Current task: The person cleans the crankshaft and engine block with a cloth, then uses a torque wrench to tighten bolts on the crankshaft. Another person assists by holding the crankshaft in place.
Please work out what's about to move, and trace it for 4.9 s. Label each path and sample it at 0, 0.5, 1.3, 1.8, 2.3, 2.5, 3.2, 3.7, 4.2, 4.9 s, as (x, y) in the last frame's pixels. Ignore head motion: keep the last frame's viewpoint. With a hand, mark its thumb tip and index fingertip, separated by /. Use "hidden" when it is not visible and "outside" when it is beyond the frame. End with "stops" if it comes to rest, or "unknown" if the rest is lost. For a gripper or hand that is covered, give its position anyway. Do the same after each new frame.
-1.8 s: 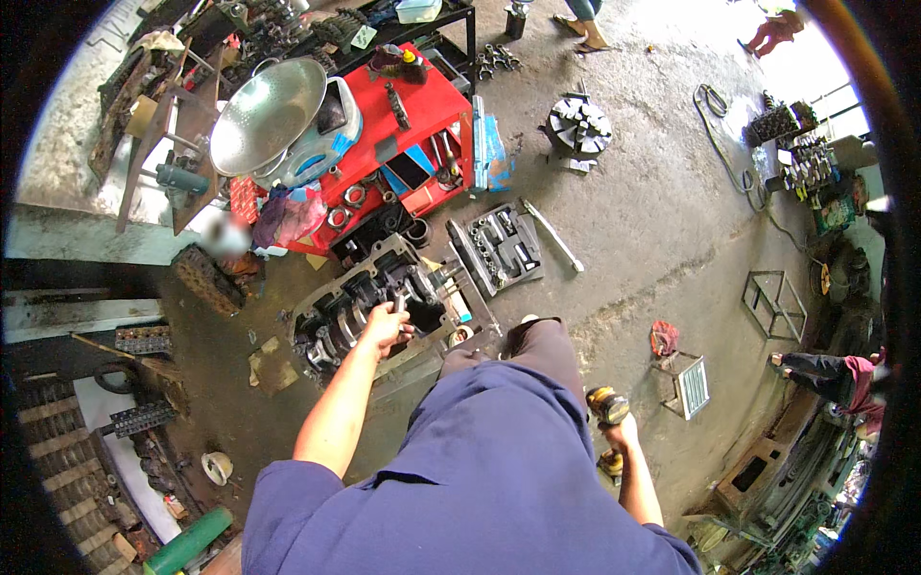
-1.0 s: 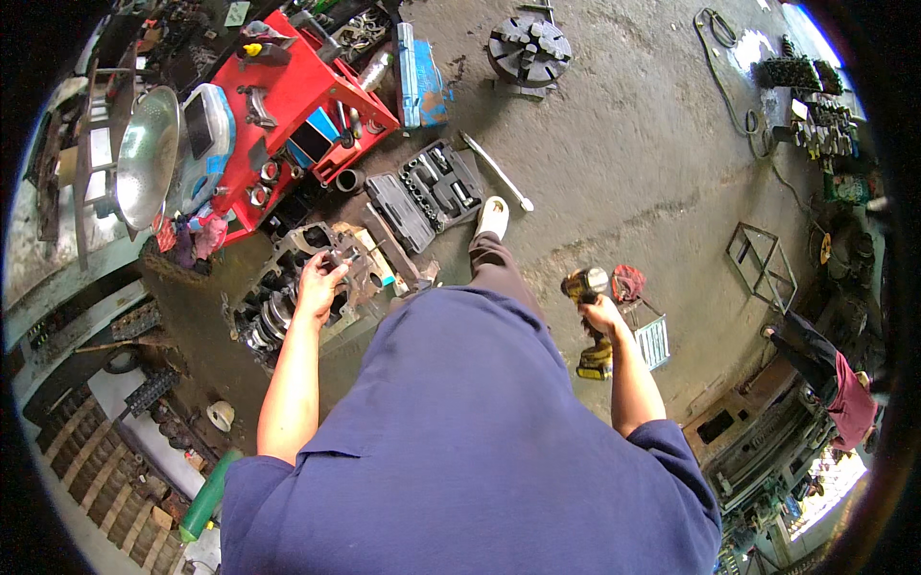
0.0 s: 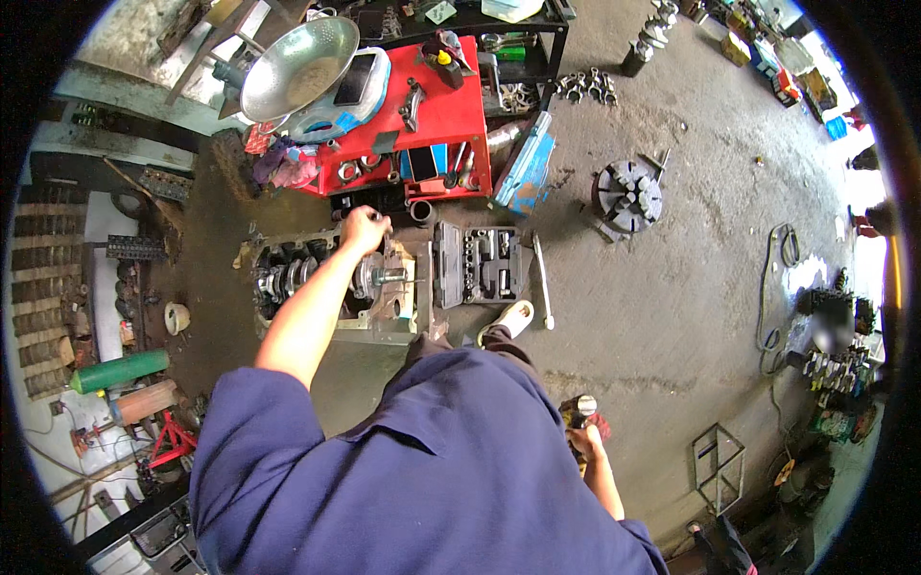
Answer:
yellow and black cordless impact wrench: (580, 423) (609, 460) (527, 392) (403, 389) (384, 491) (367, 497) (249, 471) (199, 446) (222, 460) (274, 497)
chrome socket: (383, 221) (407, 119) (370, 286) (278, 347) (301, 464) (291, 481) (222, 439) (194, 413) (198, 420) (233, 452)
left hand: (390, 221)/(378, 221) (401, 127)/(397, 116) (359, 264)/(373, 273) (266, 321)/(286, 337) (294, 447)/(301, 445) (283, 465)/(289, 466) (213, 424)/(225, 430) (190, 406)/(199, 413) (195, 422)/(209, 423) (238, 462)/(244, 449)
right hand: (565, 429)/(571, 431) (592, 475)/(601, 475) (504, 404)/(515, 375) (380, 406)/(378, 370) (359, 480)/(363, 457) (350, 493)/(350, 468) (247, 480)/(238, 437) (194, 448)/(192, 420) (215, 461)/(207, 430) (261, 494)/(246, 465)

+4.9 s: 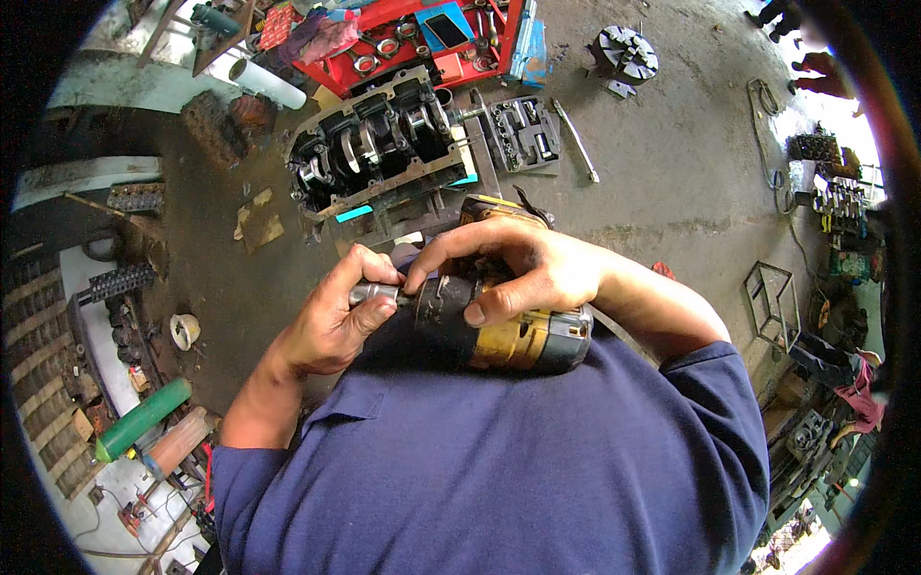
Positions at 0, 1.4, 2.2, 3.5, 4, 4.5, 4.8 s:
yellow and black cordless impact wrench: (504, 316) (507, 302) (462, 232) (367, 153) (372, 153) (372, 157) (364, 158)
chrome socket: (373, 295) (386, 280) (382, 191) hidden hidden hidden hidden
left hand: (392, 304)/(392, 284) (407, 298)/(403, 263) (427, 184)/(451, 192) (329, 108)/(326, 111) stops
right hand: (475, 326)/(417, 291) (477, 304)/(429, 265) (474, 162)/(458, 181) (375, 159)/(370, 144) (375, 151)/(366, 142) (380, 149)/(372, 138) (360, 146)/(356, 126)

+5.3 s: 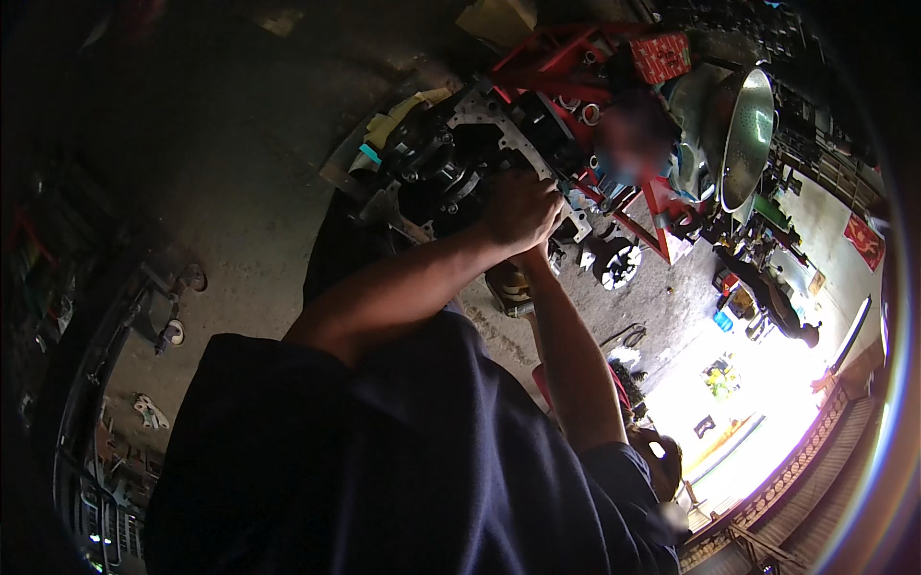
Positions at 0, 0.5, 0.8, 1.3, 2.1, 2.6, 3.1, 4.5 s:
yellow and black cordless impact wrench: (509, 269) (525, 260) (524, 266) (487, 296) (502, 289) (497, 270) (489, 267) (498, 249)
left hand: (559, 215)/(551, 206) (552, 211)/(548, 195) (554, 223)/(550, 207) (513, 263)/(510, 248) (521, 256)/(515, 239) (514, 259)/(513, 241) (509, 269)/(513, 233) (553, 214)/(549, 198)
right hand: (500, 223)/(513, 196) (504, 219)/(517, 191) (502, 234)/(513, 204) (467, 272)/(476, 243) (480, 268)/(491, 249) (478, 267)/(489, 246) (471, 271)/(488, 237) (492, 219)/(493, 196)

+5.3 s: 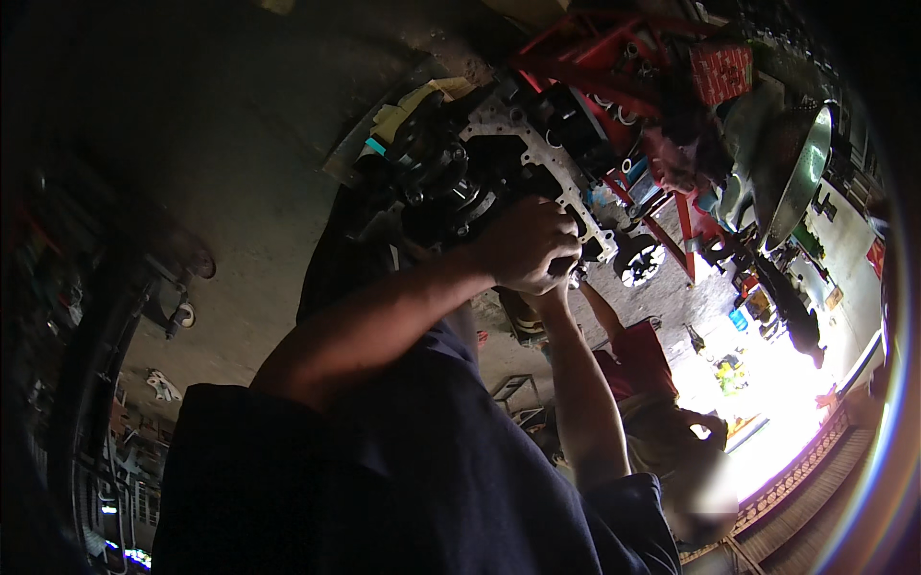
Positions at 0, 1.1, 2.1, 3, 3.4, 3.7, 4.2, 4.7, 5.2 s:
yellow and black cordless impact wrench: (527, 295) (490, 328) (518, 300) (522, 309) (541, 302) (536, 294) (540, 293) (544, 287) (537, 286)
left hand: (564, 269)/(572, 257) (522, 307)/(524, 296) (535, 276)/(537, 256) (536, 275)/(526, 267) (574, 277)/(578, 261) (580, 264)/(582, 252) (574, 251)/(574, 243) (576, 252)/(575, 236) (563, 242)/(565, 234)
right hand: (509, 270)/(527, 238) (473, 304)/(499, 277) (504, 262)/(517, 223) (501, 269)/(509, 231) (535, 244)/(563, 215) (528, 245)/(554, 216) (518, 250)/(541, 219) (516, 253)/(540, 213) (510, 247)/(527, 222)

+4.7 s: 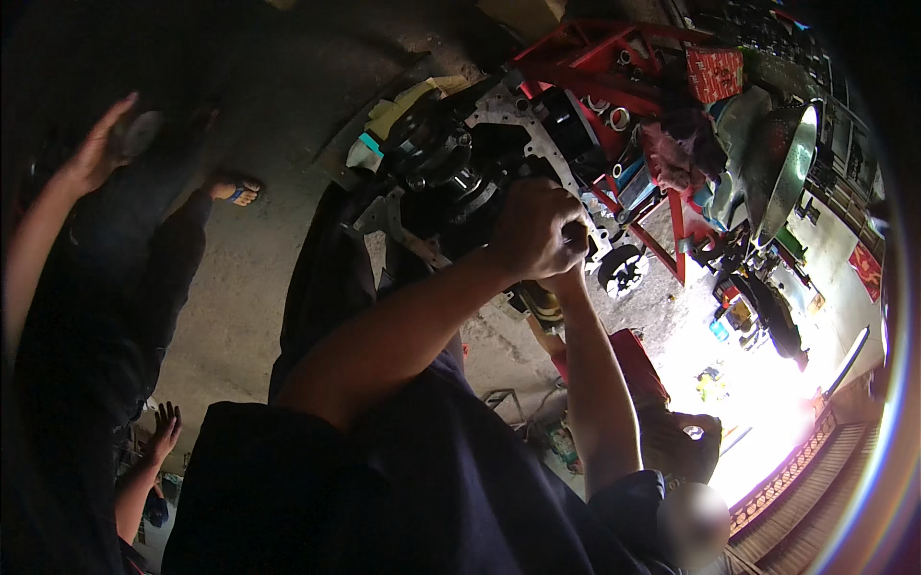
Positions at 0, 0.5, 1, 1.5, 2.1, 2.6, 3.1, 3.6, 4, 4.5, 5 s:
yellow and black cordless impact wrench: (544, 282) (539, 278) (557, 319) (572, 330) (564, 325) (567, 327) (573, 309) (556, 347) (553, 330) (572, 317) (572, 323)
left hand: (580, 242)/(579, 225) (568, 230)/(571, 222) (594, 322)/(602, 316) (612, 309)/(614, 306) (607, 316)/(610, 304) (610, 313)/(612, 302) (535, 284)/(528, 257) (508, 266)/(510, 241) (521, 263)/(519, 246) (609, 322)/(616, 314) (605, 314)/(615, 304)
right hand: (512, 250)/(537, 210) (509, 242)/(526, 217) (540, 290)/(546, 270) (551, 297)/(572, 270) (548, 301)/(562, 277) (548, 308)/(569, 283) (555, 320)/(566, 300) (535, 352)/(542, 339) (533, 343)/(550, 323) (544, 313)/(567, 292) (544, 306)/(568, 285)

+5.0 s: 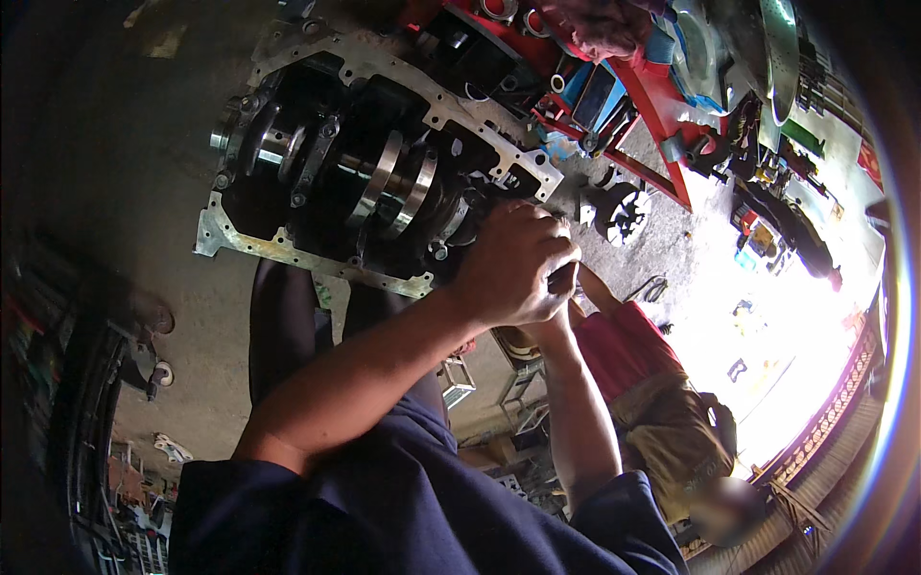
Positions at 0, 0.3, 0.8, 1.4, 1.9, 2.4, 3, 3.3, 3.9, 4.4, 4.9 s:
yellow and black cordless impact wrench: (524, 299) (526, 295) (530, 295) (529, 306) (496, 352) (465, 350) (485, 343) (491, 339) (493, 340) (496, 304) (514, 284)
left hand: (562, 277)/(571, 258) (560, 268)/(568, 251) (563, 266)/(569, 250) (568, 273)/(569, 262) (527, 339)/(533, 329) (521, 327)/(523, 319) (517, 308)/(521, 299) (517, 305)/(517, 299) (511, 303)/(518, 292) (508, 306)/(514, 296) (551, 250)/(557, 240)
right hand: (490, 281)/(518, 245) (511, 261)/(514, 239) (509, 273)/(516, 244) (503, 280)/(529, 236) (476, 328)/(501, 288) (465, 309)/(482, 273) (470, 314)/(494, 273) (474, 309)/(499, 266) (471, 310)/(475, 288) (475, 290)/(484, 256) (494, 267)/(506, 227)

